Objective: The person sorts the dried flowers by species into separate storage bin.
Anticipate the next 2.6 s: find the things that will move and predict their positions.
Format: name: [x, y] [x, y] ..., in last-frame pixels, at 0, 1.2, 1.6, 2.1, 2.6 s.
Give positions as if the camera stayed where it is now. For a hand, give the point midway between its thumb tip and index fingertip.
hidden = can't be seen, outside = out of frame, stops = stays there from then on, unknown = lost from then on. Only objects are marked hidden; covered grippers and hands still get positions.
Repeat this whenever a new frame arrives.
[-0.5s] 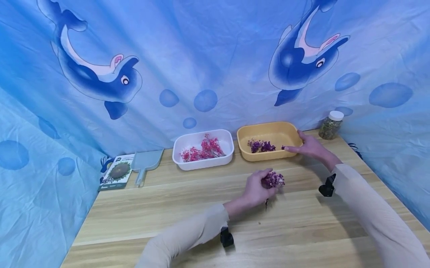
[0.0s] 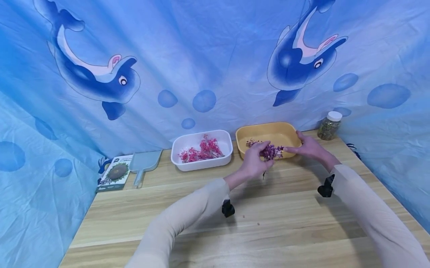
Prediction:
bunch of purple dried flowers: [271, 153] [276, 125] [277, 129] [281, 138] [281, 138]
left hand: [271, 152] [275, 124] [274, 127] [277, 129] [273, 134]

